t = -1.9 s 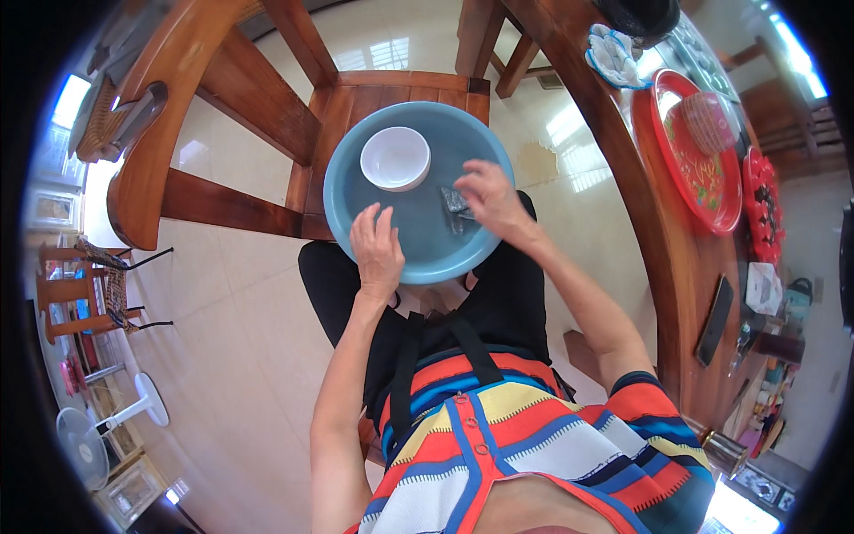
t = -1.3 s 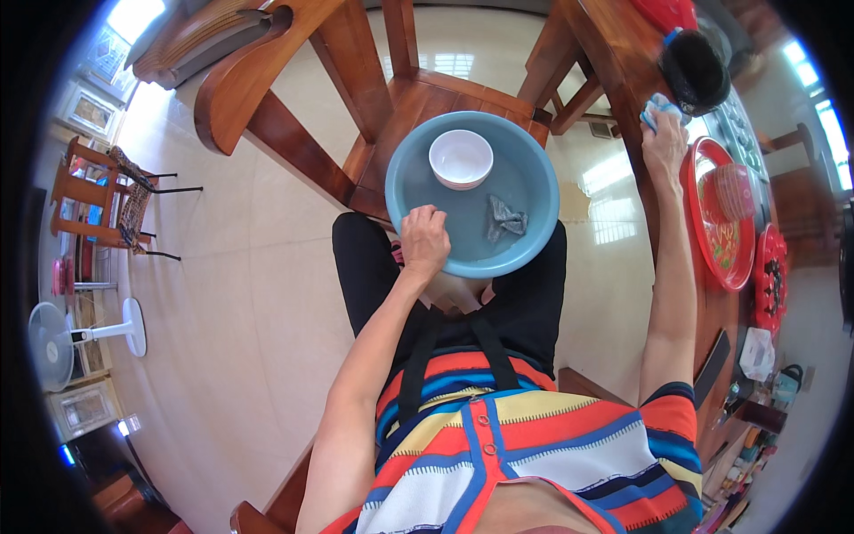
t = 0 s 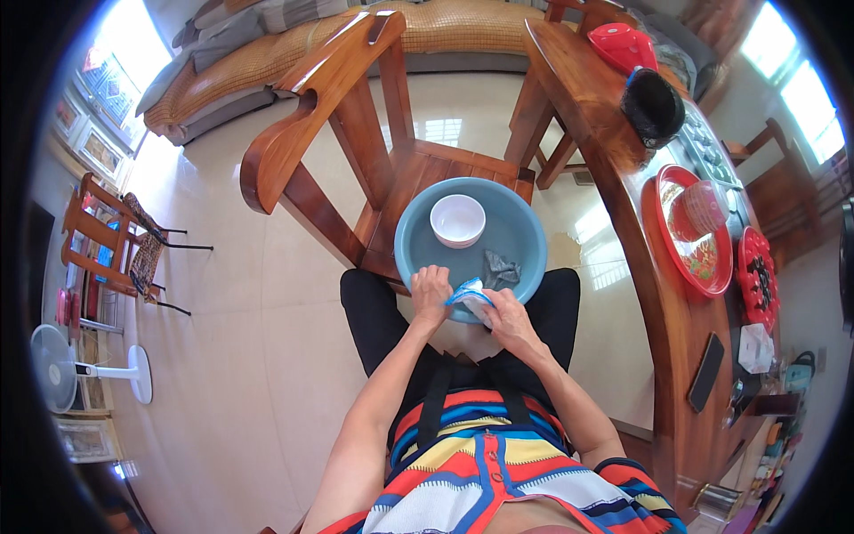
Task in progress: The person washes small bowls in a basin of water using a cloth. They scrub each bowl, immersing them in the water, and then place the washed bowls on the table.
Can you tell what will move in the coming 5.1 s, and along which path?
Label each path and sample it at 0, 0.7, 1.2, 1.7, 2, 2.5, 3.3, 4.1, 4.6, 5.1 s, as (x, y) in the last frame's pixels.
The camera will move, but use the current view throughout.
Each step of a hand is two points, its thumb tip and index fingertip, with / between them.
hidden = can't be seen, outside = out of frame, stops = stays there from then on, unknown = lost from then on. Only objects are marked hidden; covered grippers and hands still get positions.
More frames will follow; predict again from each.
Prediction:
white cloth with blue trim: (470, 298) (492, 285) (490, 283) (484, 269) (469, 266) (477, 291) (470, 272) (479, 276) (482, 278) (520, 250)
left hand: (444, 283)/(446, 276) (468, 263)/(489, 282) (487, 273)/(494, 279) (498, 298)/(489, 290) (481, 288)/(477, 293) (494, 293)/(497, 309) (469, 274)/(460, 272) (489, 281)/(467, 268) (483, 262)/(470, 259) (547, 282)/(538, 277)
right hand: (485, 307)/(482, 292) (478, 328)/(472, 318) (495, 266)/(484, 253) (473, 256)/(466, 229) (473, 270)/(475, 226) (489, 295)/(472, 275) (476, 273)/(479, 272) (492, 263)/(496, 267) (499, 290)/(496, 278) (545, 255)/(526, 249)

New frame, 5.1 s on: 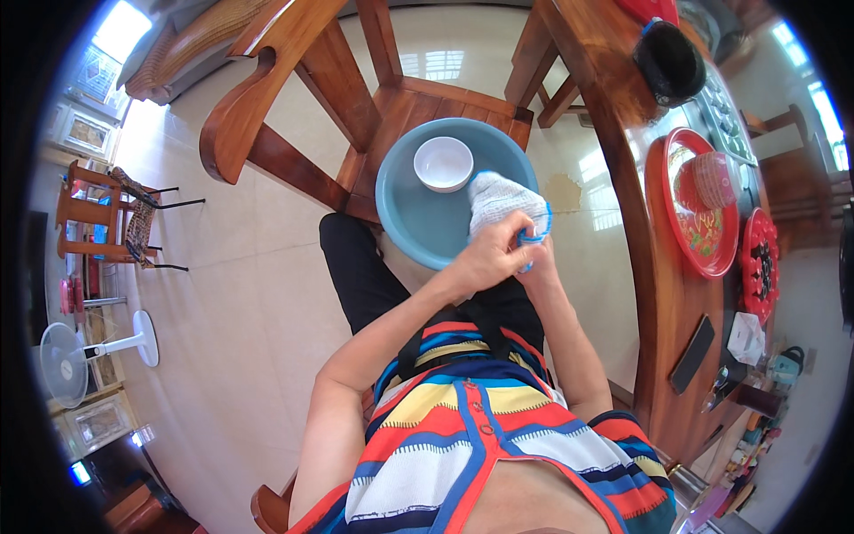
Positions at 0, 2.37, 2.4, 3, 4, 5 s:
white cloth with blue trim: (504, 206) (451, 193) (450, 193) (439, 206) (386, 226) (431, 202)
small white bowl: (443, 163) (449, 212) (448, 210) (432, 199) (384, 216) (412, 183)
left hand: (532, 244)/(523, 236) (441, 226)/(460, 201) (441, 224)/(460, 200) (416, 213)/(426, 186) (372, 238)/(371, 213) (399, 197)/(380, 165)
right hand: (535, 210)/(515, 201) (452, 228)/(442, 187) (448, 223)/(440, 186) (441, 210)/(444, 177) (384, 216)/(378, 204) (421, 177)/(422, 168)

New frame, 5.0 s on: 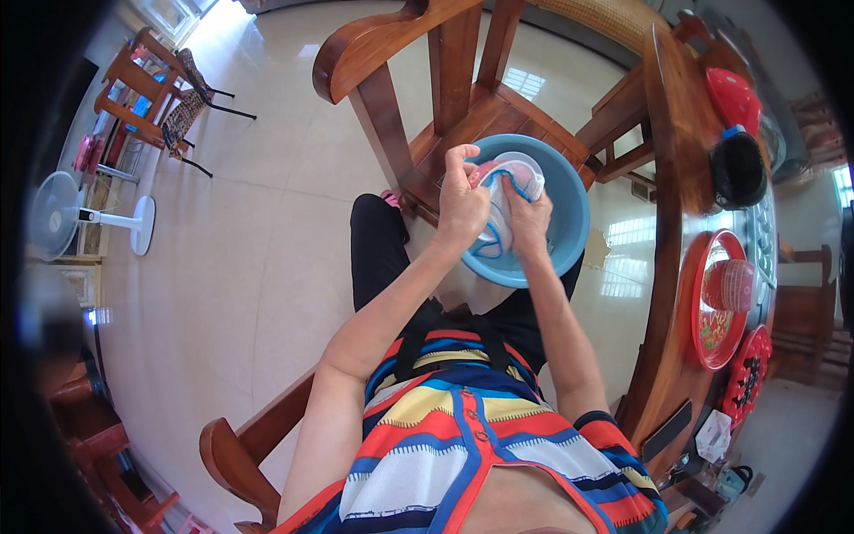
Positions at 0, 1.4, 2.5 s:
white cloth with blue trim: (502, 207) (496, 246) (496, 261)
small white bowl: (494, 182) (502, 219) (481, 239)
left hand: (479, 189)/(475, 153) (493, 223)/(503, 191) (476, 239)/(473, 220)
right hand: (503, 180)/(505, 173) (510, 224)/(511, 209) (484, 246)/(481, 232)

